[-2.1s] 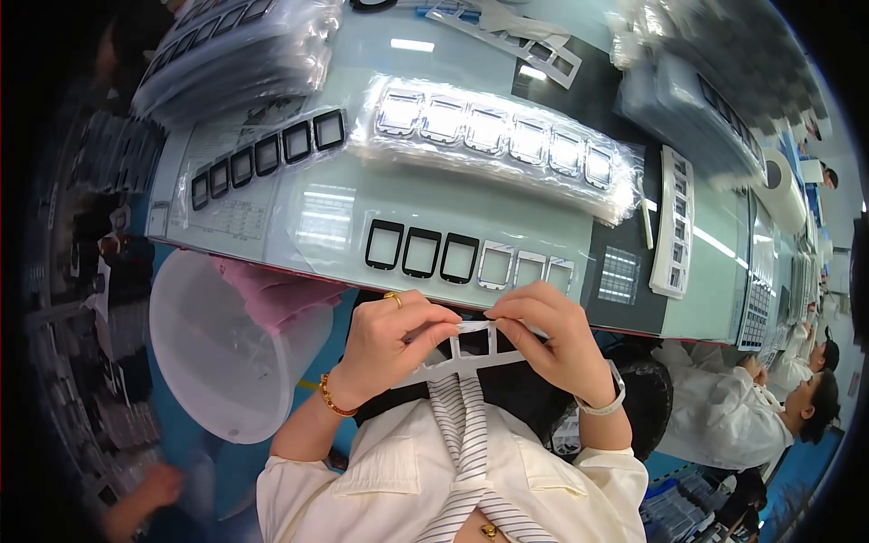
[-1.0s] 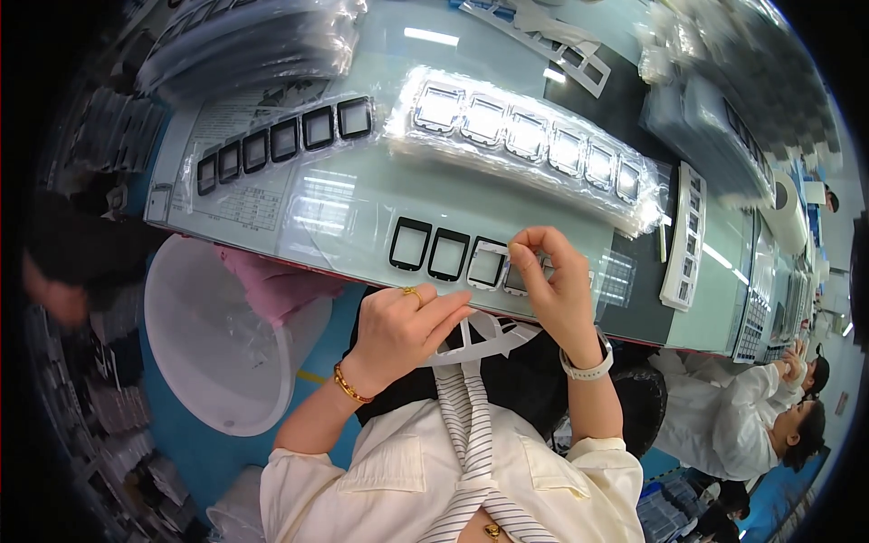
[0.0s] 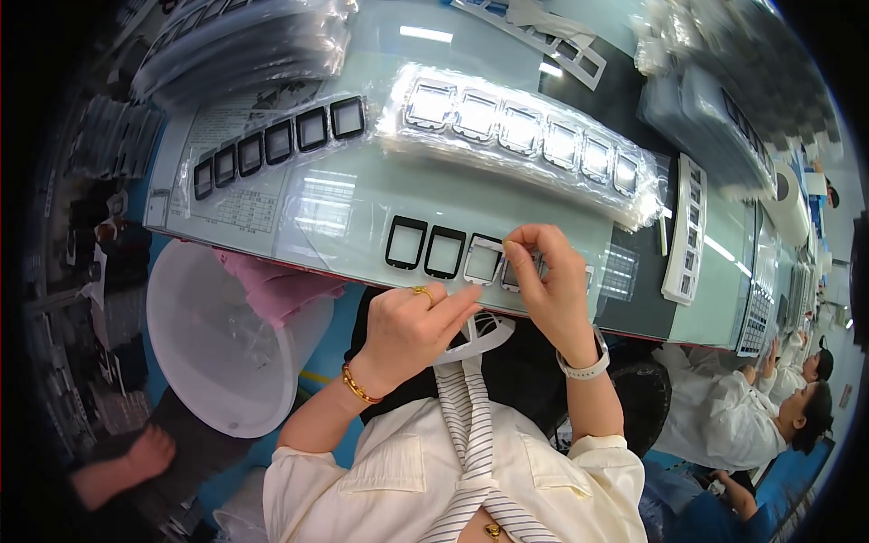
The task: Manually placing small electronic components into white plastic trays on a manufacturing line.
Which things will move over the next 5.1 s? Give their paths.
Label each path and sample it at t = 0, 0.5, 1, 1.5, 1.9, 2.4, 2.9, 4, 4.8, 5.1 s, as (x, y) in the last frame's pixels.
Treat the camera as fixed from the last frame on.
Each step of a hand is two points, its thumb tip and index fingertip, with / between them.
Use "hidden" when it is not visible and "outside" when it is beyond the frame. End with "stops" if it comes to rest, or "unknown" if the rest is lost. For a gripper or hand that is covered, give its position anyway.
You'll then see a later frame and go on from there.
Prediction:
white backing strip with cutouts: (472, 337) (477, 337) (477, 337) (466, 342) (457, 345) (444, 336) (436, 332) hidden (439, 335) (437, 356)
white adhesive frame: hidden hidden hidden hidden (460, 340) (454, 255) (451, 256) stops
left hand: (472, 308)/(476, 289) (478, 306)/(487, 290) (479, 305)/(487, 290) (464, 332)/(459, 307) (448, 326)/(443, 318) (426, 307)/(430, 295) (422, 296)/(429, 279) unknown
right hand: (511, 246)/(514, 241) (513, 244)/(516, 239) (508, 240)/(510, 232) (490, 344)/(499, 333) (481, 332)/(479, 320) (483, 240)/(486, 236) (478, 237)/(480, 234) (476, 241)/(480, 236) (506, 263)/(488, 232) (467, 332)/(451, 311)

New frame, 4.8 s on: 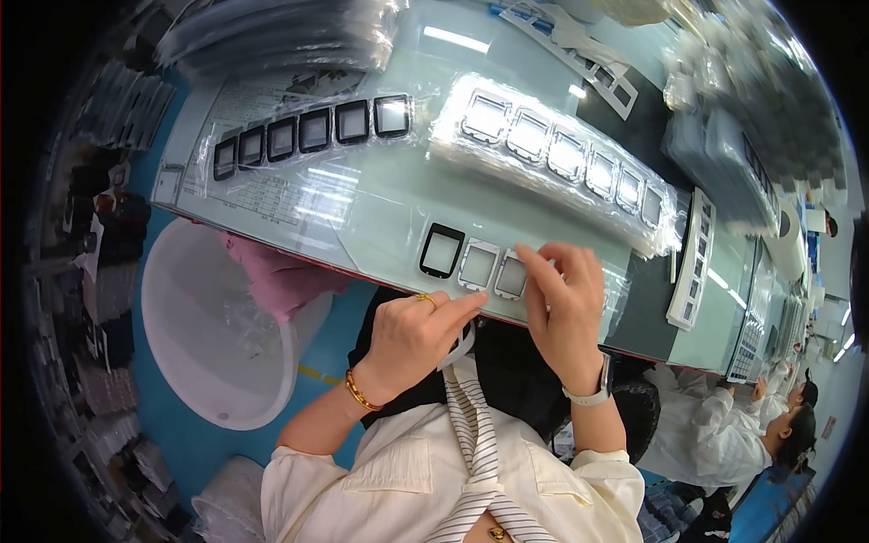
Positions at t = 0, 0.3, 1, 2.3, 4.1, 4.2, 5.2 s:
white backing strip with cutouts: (462, 345) (463, 366) (462, 352) (428, 349) (538, 398) (545, 396) hidden
white adhesive frame: hidden hidden (460, 343) (448, 253) (440, 252) stops
left hand: (466, 315)/(480, 296) (465, 356)/(457, 320) (440, 330)/(436, 328) (430, 301)/(437, 281) (488, 398)/(500, 379) (490, 388)/(499, 366) (200, 187)/(200, 188)
right hand: (535, 280)/(523, 249) (492, 344)/(482, 323) (482, 321)/(482, 313) (477, 237)/(481, 234) (510, 415)/(499, 366) (530, 407)/(522, 371) (601, 382)/(602, 353)

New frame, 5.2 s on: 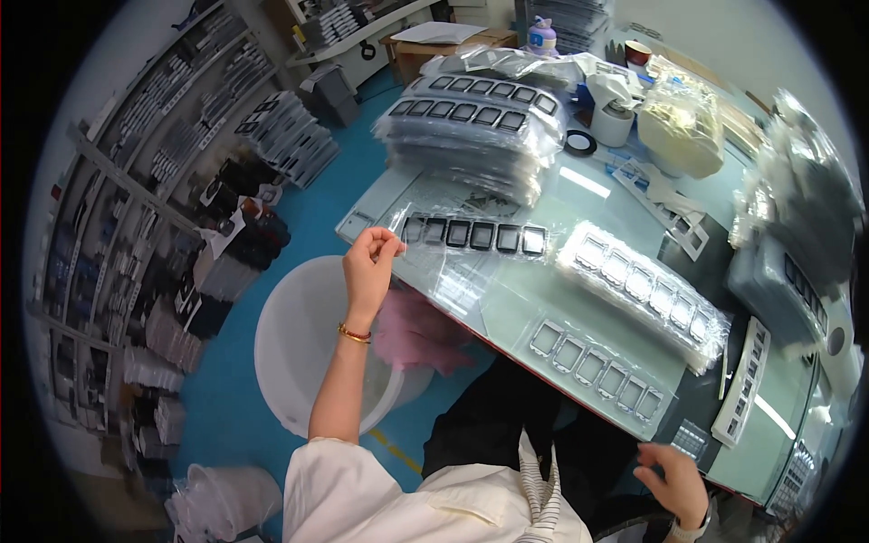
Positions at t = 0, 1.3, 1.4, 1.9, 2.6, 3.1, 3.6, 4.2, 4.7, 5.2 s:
clear film sheet with six phone frames: (599, 373) (599, 373) (599, 373) (599, 373) (600, 378) (647, 290) stops
clear film sheet with six phone frames: (470, 235) (470, 235) (470, 235) (470, 235) (470, 235) (470, 235) (472, 232) (467, 233) (551, 329) (592, 361)
white adhesive frame: (589, 367) (589, 367) (589, 367) (589, 367) (586, 369) (635, 282) stops
white adhesive frame: (568, 353) (568, 353) (568, 353) (568, 353) (568, 353) (612, 267) stops
white adhesive frame: (545, 339) (545, 339) (545, 339) (547, 339) (550, 337) (587, 253) stops
transparent cover film: (403, 238) (602, 363) (600, 369) (587, 372) (598, 378) (646, 290) stops
transparent cover film: hidden hidden hidden hidden hidden hidden hidden hidden (542, 329) (585, 367)
left hand: (392, 239)/(391, 240) (516, 339)/(526, 326) (518, 339)/(527, 327) (542, 364)/(557, 325) (520, 337)/(537, 288) (564, 244)/(560, 212) (511, 248)/(508, 222) (508, 259)/(511, 224) (577, 346)/(592, 338) (619, 422)/(633, 413)
right hand: (639, 477)/(645, 451) (690, 377)/(685, 372) (683, 390)/(678, 384) (620, 411)/(648, 374) (674, 419)/(679, 428) (701, 330)/(699, 346) (682, 381)/(677, 394) (639, 393)/(640, 400) (638, 399)/(641, 402) (637, 428)/(641, 428)

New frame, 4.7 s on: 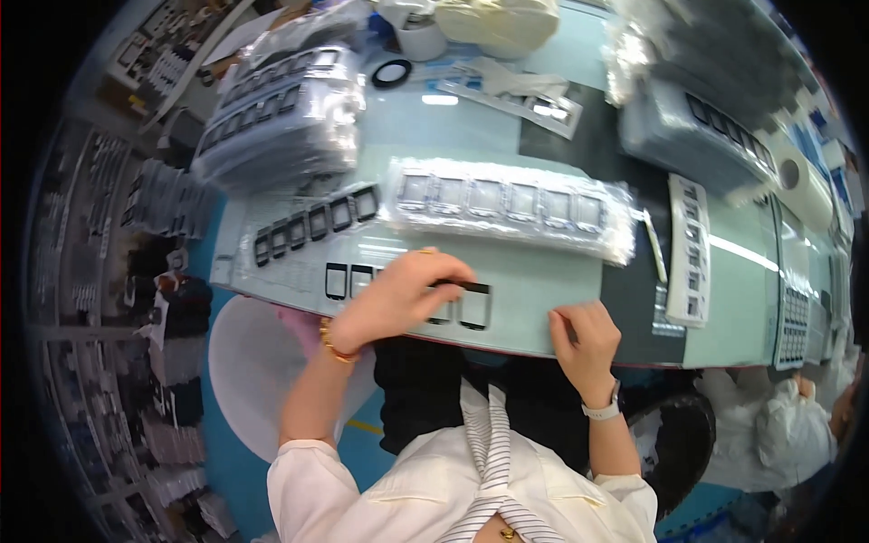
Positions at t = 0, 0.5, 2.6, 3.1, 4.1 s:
clear film sheet with six phone frames: (401, 293) (474, 303) stops
white backing strip with cutouts: (690, 251) (690, 251) (690, 251) (687, 243) (753, 185)
transparent cover film: (401, 293) (476, 308) (284, 271) hidden hidden
left hand: (449, 293)/(464, 277) (546, 349)/(556, 335) (243, 279)/(253, 258) (200, 307)/(205, 289) (288, 267)/(310, 248)
right hand: (561, 313)/(565, 316) (572, 347)/(575, 347) (600, 316)/(611, 320) (671, 281)/(686, 275) (755, 304)/(754, 297)

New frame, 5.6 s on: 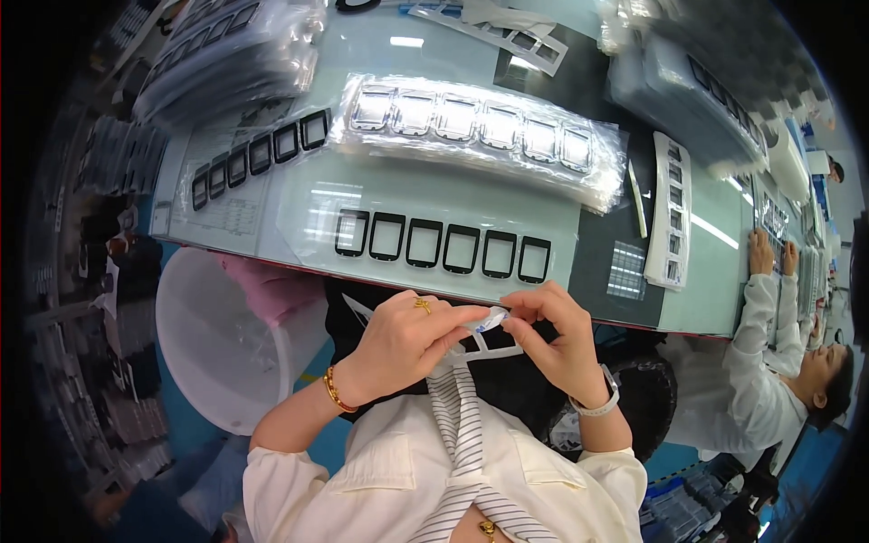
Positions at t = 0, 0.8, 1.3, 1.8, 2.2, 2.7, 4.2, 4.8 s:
white backing strip with cutouts: (455, 342) (456, 343) (455, 351) (463, 355) (486, 355) hidden (481, 330) (492, 333)
white adhesive frame with blue marks: (494, 334) (499, 334) (487, 321) (499, 327) (539, 261) stops
left hand: (459, 333)/(486, 310) (470, 327)/(488, 317) (459, 305)/(469, 299) (463, 310)/(473, 302) (499, 319)/(512, 305) unknown
right hand: (509, 324)/(507, 310) (511, 328)/(514, 316) (529, 379)/(526, 378) (522, 357)/(521, 348) (564, 252)/(566, 249) (553, 250)/(556, 247) stops

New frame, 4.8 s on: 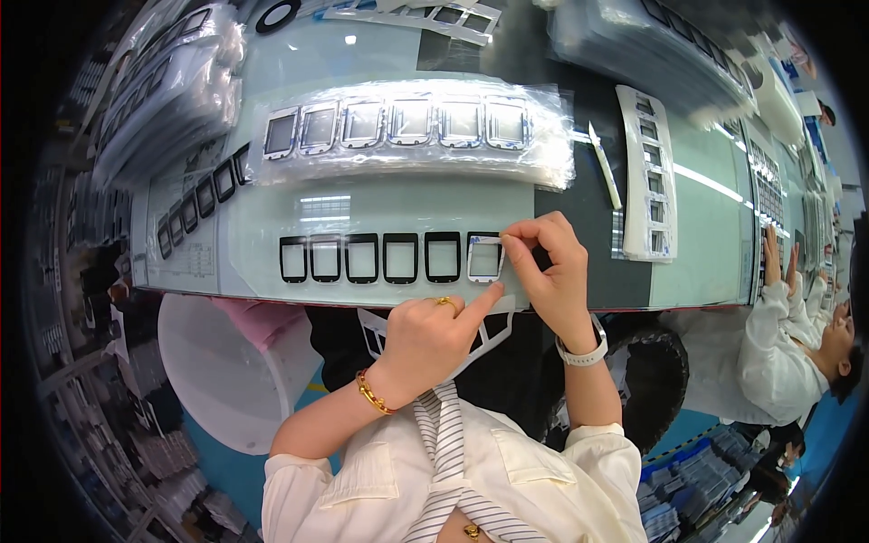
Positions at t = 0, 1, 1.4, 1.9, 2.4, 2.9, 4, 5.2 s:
white backing strip with cutouts: (441, 345) (442, 342) (439, 343) (440, 358) (422, 363) (427, 349) (421, 347) (423, 343)
white adhesive frame with blue marks: hidden hidden hidden hidden (462, 345) (449, 261) stops
left hand: (461, 314)/(495, 287) (467, 316)/(496, 284) (475, 316)/(497, 283) (459, 345)/(457, 330) (426, 317)/(415, 317) (436, 311)/(433, 298) (431, 301)/(434, 285) (428, 298)/(432, 286)
right hand: (509, 240)/(511, 235) (511, 238)/(506, 229) (531, 254)/(509, 236) (504, 307)/(498, 292) (486, 325)/(486, 321) (470, 240)/(473, 238) (468, 240)/(470, 236) (469, 236)/(471, 227)

